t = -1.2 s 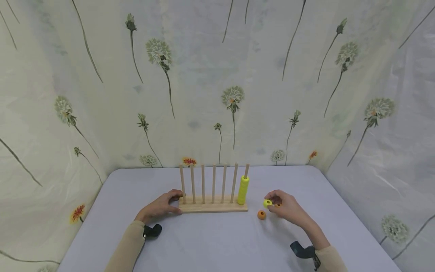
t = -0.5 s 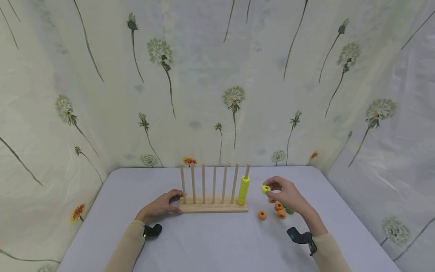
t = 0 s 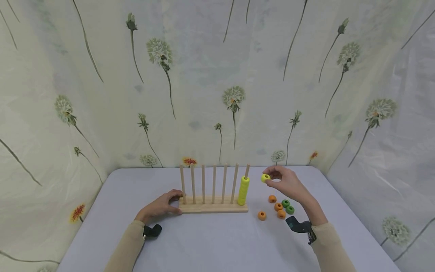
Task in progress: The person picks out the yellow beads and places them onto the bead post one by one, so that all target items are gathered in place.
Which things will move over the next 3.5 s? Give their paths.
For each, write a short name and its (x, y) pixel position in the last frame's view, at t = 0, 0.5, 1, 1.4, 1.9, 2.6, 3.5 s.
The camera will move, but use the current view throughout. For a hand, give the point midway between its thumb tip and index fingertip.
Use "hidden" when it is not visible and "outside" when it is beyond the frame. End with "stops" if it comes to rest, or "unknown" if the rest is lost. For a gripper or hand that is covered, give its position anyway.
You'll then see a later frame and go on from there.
yellow bead: (266, 178) (260, 167) (254, 162) (251, 161) (249, 162) (246, 176) (246, 176)
right hand: (271, 176) (265, 166) (260, 160) (257, 160) stops

